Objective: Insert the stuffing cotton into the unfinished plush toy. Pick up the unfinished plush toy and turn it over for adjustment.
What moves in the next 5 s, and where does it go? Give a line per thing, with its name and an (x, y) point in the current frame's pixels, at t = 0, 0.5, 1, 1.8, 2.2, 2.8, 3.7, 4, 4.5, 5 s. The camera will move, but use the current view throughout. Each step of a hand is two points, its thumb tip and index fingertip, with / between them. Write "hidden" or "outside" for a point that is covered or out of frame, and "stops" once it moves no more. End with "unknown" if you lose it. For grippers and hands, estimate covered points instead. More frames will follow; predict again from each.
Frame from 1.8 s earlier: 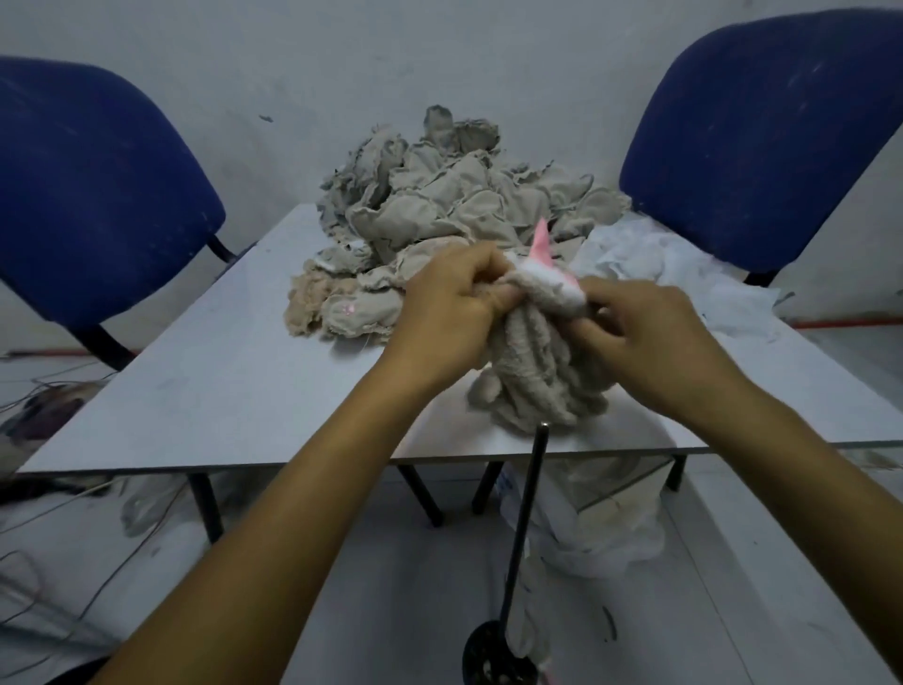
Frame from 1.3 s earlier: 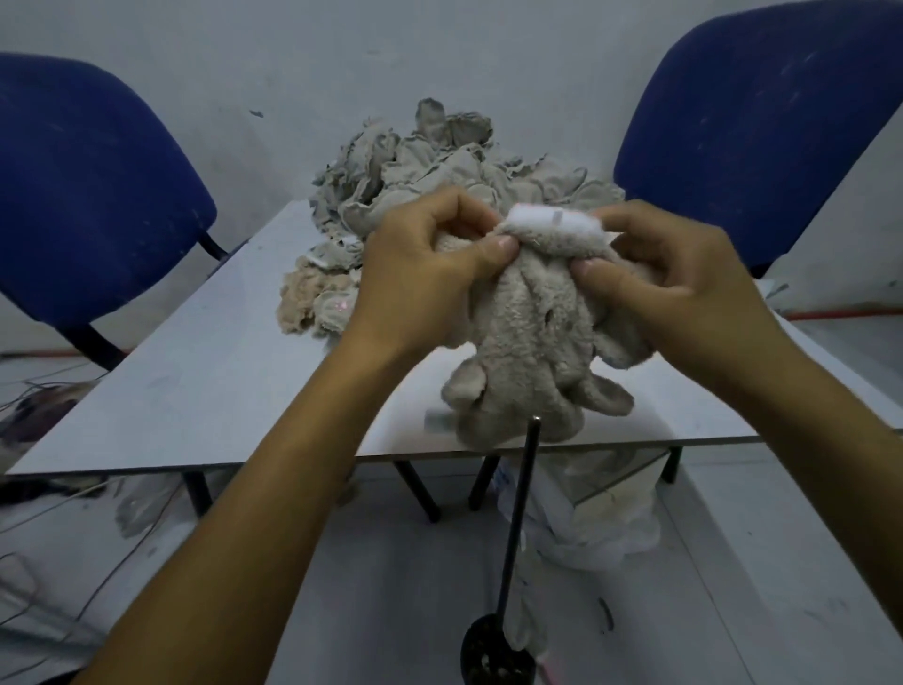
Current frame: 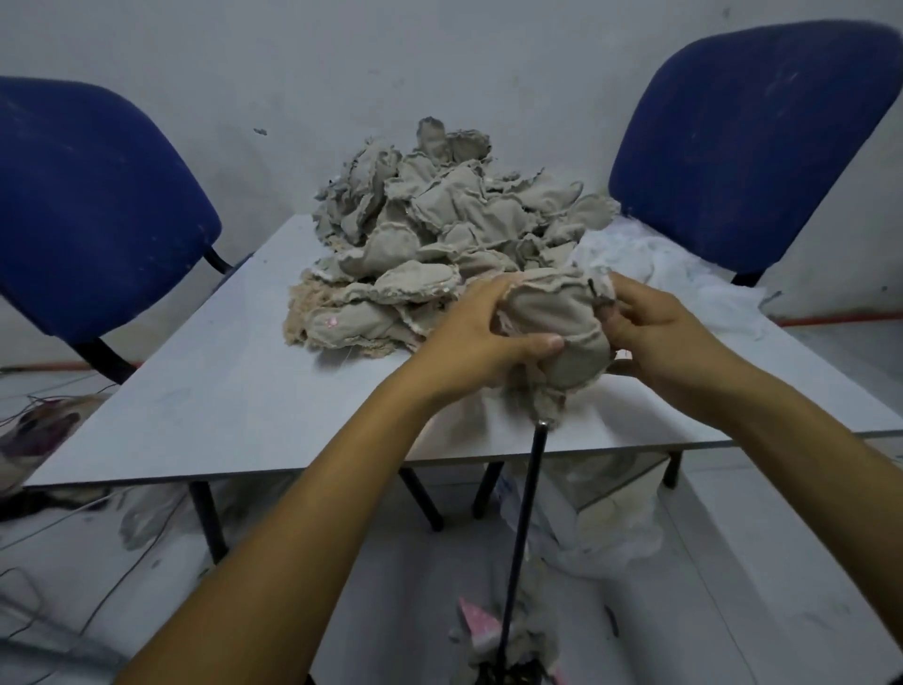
beige plush toy with pink hat: (553, 332) (501, 334) (523, 387) (527, 370) (552, 380) (534, 400) (563, 380) (572, 379) (511, 384) (558, 398)
left hand: (559, 343)/(547, 296) (499, 303)/(508, 298) (530, 364)/(523, 355) (530, 342)/(531, 365) (559, 412)/(546, 400) (511, 401)/(494, 414) (558, 373)/(550, 366) (594, 388)/(576, 381) (506, 373)/(492, 369) (567, 406)/(545, 403)
right hand: (587, 307)/(560, 300) (516, 374)/(525, 337) (540, 348)/(536, 354) (532, 373)/(527, 396) (545, 387)/(525, 370) (559, 434)/(558, 410) (578, 399)/(587, 387) (585, 372)/(597, 380) (534, 405)/(537, 407) (563, 377)/(593, 393)

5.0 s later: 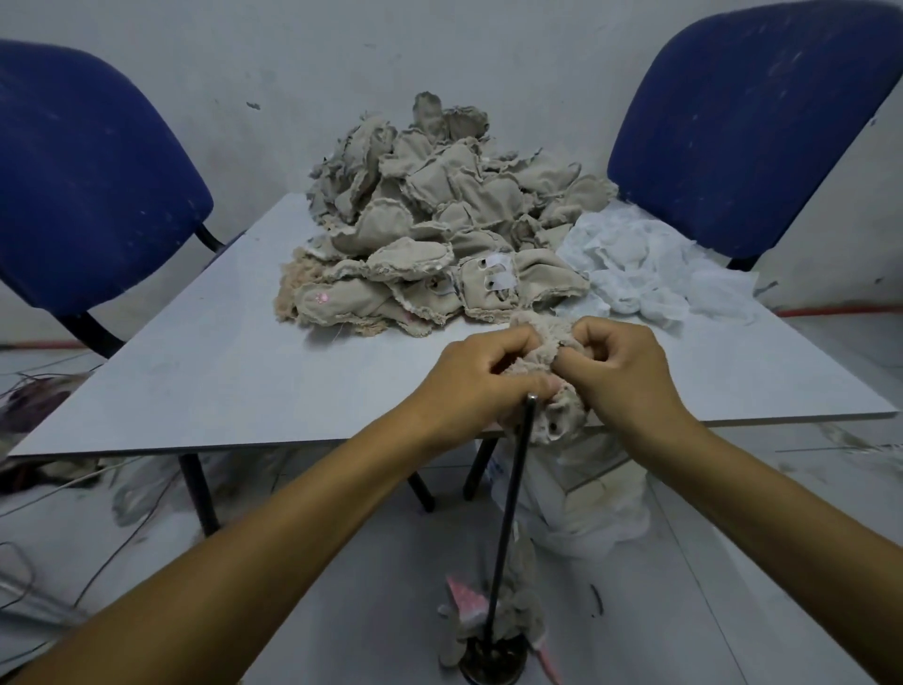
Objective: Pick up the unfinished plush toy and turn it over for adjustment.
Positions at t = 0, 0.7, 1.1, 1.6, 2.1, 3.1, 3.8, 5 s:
beige plush toy with pink hat: (547, 374) (513, 377) (519, 382) (499, 381) (507, 374) (505, 359) (509, 363) (499, 355)
left hand: (556, 382)/(534, 379) (513, 358)/(501, 367) (530, 367)/(524, 365) (503, 366)/(510, 352) (529, 365)/(520, 369) (513, 362)/(503, 374) (504, 357)/(496, 363) (494, 360)/(485, 361)
right hand: (553, 355)/(582, 371) (525, 368)/(539, 390) (525, 356)/(533, 374) (523, 415)/(511, 386) (522, 378)/(546, 391) (515, 358)/(523, 371) (513, 354)/(525, 372) (500, 371)/(509, 371)

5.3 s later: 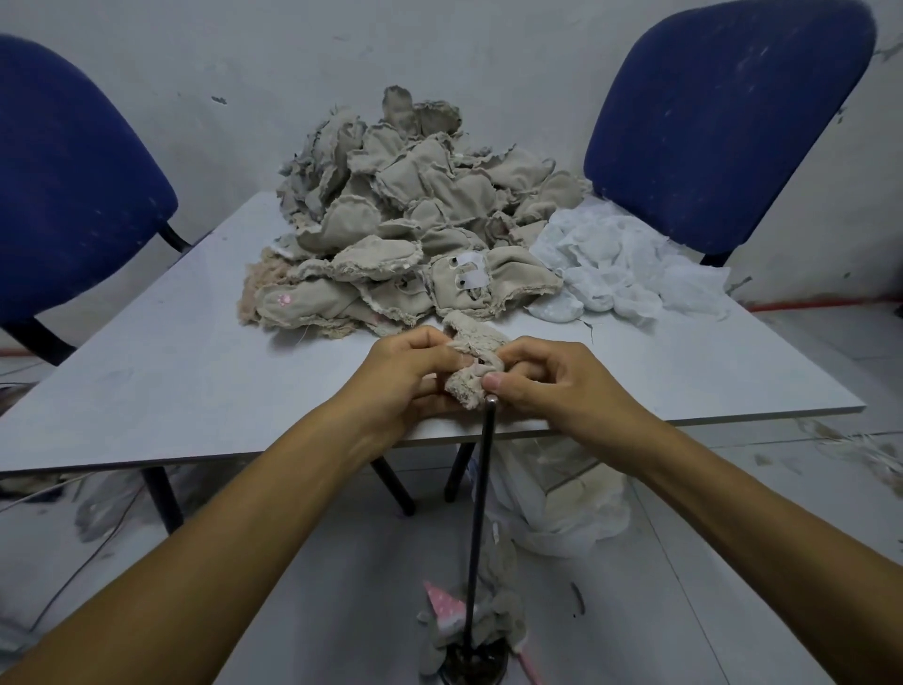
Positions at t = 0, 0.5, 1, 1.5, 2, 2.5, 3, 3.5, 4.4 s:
left hand: (469, 361)/(459, 356) (487, 370)/(475, 370) (481, 365)/(458, 376) (489, 389)/(477, 381) (470, 371)/(458, 375) (485, 359)/(477, 368) (457, 358)/(440, 369) (497, 381)/(480, 341) (460, 393)/(480, 360)
right hand: (487, 381)/(482, 374) (495, 369)/(503, 380) (487, 377)/(489, 373) (488, 362)/(499, 379) (471, 385)/(489, 392) (482, 359)/(497, 372) (476, 375)/(492, 392) (506, 340)/(523, 344) (499, 362)/(500, 357)

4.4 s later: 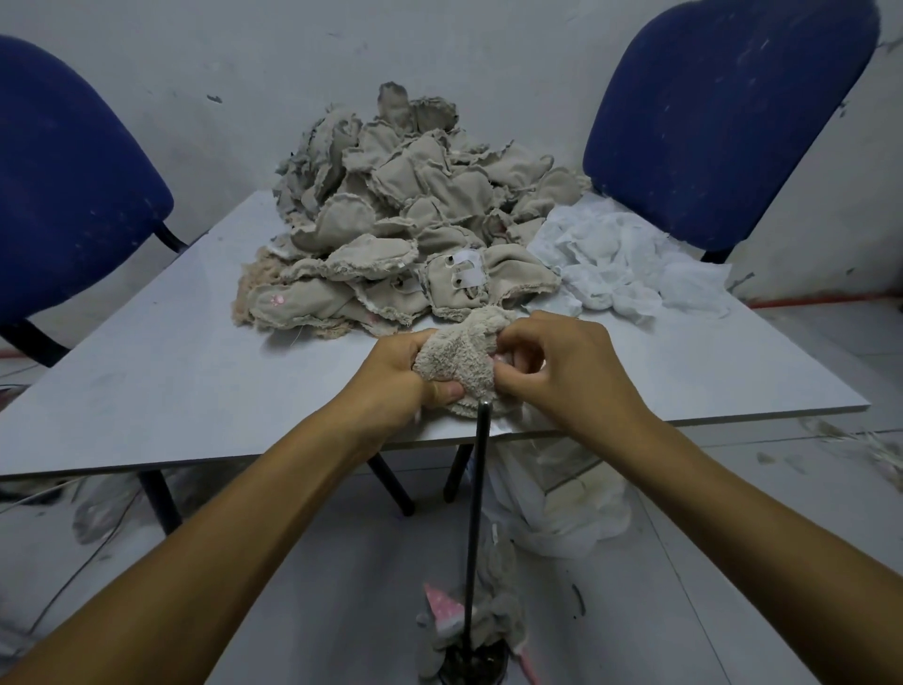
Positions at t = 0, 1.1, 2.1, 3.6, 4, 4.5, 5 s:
beige plush toy with pink hat: (466, 362) (457, 352) (452, 393) (454, 398) (473, 373) (472, 400) (483, 384)
left hand: (456, 393)/(476, 361) (415, 347)/(398, 307) (447, 356)/(415, 312) (458, 365)/(480, 327) (448, 325)/(459, 320) (474, 336)/(472, 324) (454, 375)/(442, 377)
right hand: (495, 363)/(496, 358) (560, 330)/(544, 314) (508, 368)/(488, 367) (479, 371)/(503, 367) (467, 343)/(487, 345) (483, 349)/(490, 328) (510, 367)/(504, 362)

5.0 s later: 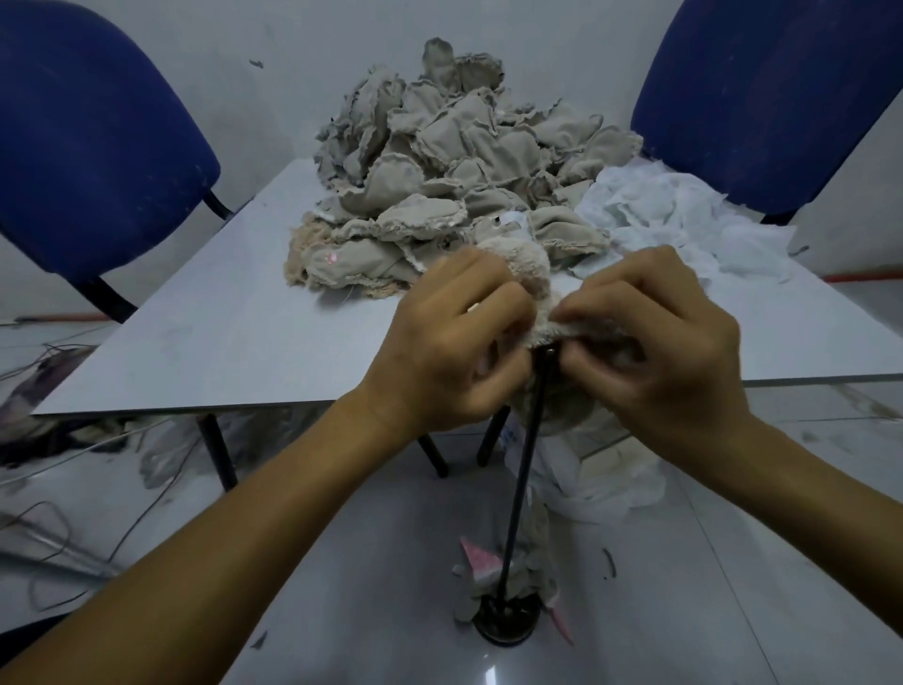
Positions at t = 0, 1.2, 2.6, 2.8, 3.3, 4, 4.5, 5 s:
beige plush toy with pink hat: (543, 332) (539, 389) (528, 407) (521, 409) (515, 416) (541, 369) (531, 384) (522, 366)
left hand: (515, 323)/(503, 325) (546, 415)/(525, 378) (515, 461)/(544, 399) (545, 408)/(544, 351) (549, 425)/(558, 363) (530, 377)/(520, 334) (559, 363)/(554, 333) (488, 360)/(493, 328)
right hand: (572, 315)/(566, 311) (546, 390)/(561, 342) (508, 396)/(529, 340) (526, 401)/(544, 339) (536, 408)/(559, 400) (543, 376)/(559, 305) (536, 403)/(568, 296) (545, 373)/(540, 284)

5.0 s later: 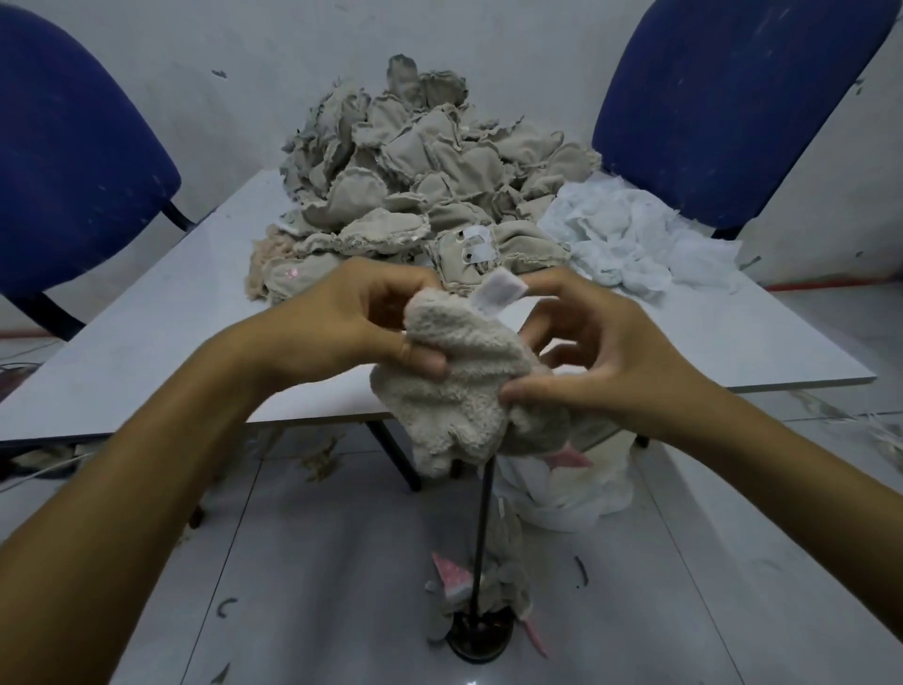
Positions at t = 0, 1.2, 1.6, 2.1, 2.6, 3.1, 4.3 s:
beige plush toy with pink hat: (477, 384) (491, 426) (487, 408) (483, 429) (485, 408) (481, 347) (509, 362)
left hand: (443, 380)/(447, 347) (501, 437)/(492, 397) (502, 416)/(495, 369) (492, 443)/(480, 411) (505, 380)/(482, 368) (477, 292)/(461, 273) (485, 327)/(477, 327)
right hand: (500, 391)/(495, 302) (505, 435)/(528, 418) (515, 394)/(512, 369) (498, 418)/(515, 414) (505, 389)/(502, 371) (514, 304)/(518, 239) (537, 243)/(555, 241)

